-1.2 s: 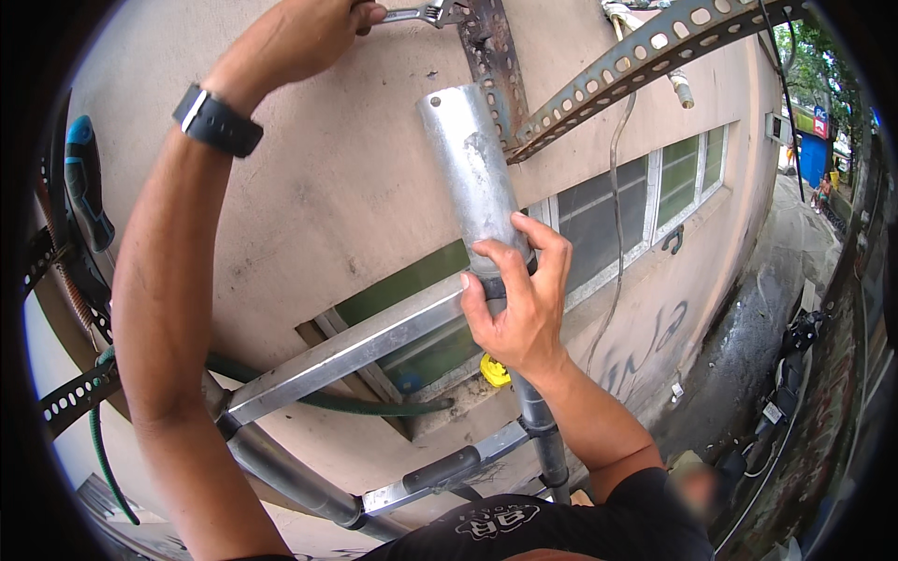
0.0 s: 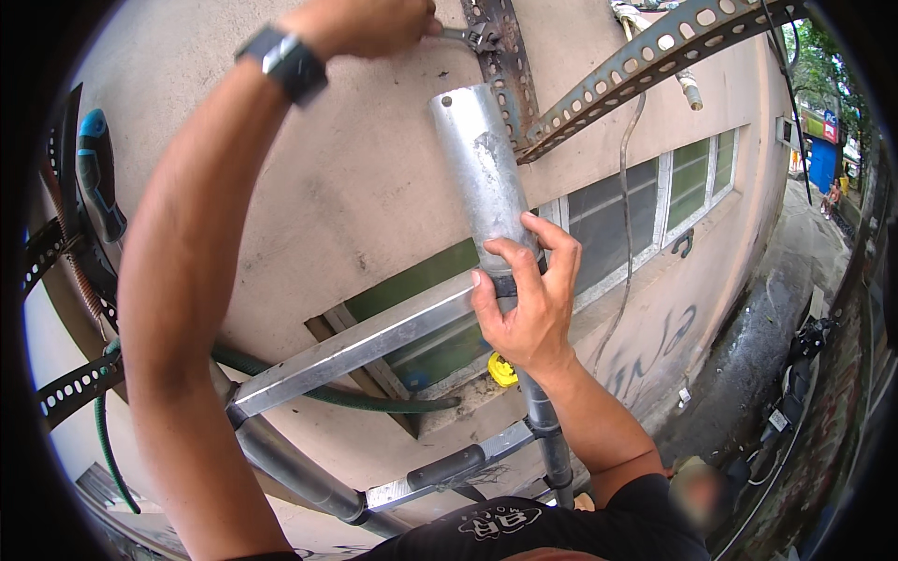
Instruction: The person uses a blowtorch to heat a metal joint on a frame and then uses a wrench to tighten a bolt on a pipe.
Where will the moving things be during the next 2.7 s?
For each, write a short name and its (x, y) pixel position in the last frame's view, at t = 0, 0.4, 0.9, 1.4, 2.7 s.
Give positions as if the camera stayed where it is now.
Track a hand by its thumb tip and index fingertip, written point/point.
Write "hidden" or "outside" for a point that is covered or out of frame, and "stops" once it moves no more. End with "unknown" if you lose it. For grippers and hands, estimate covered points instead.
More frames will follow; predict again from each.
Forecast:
silver adjustable wrench: (457, 34) (420, 4) (429, 9) (445, 9) (430, 13)
left hand: (425, 22)/(415, 22) outside/(368, 9) outside outside outside/(384, 4)

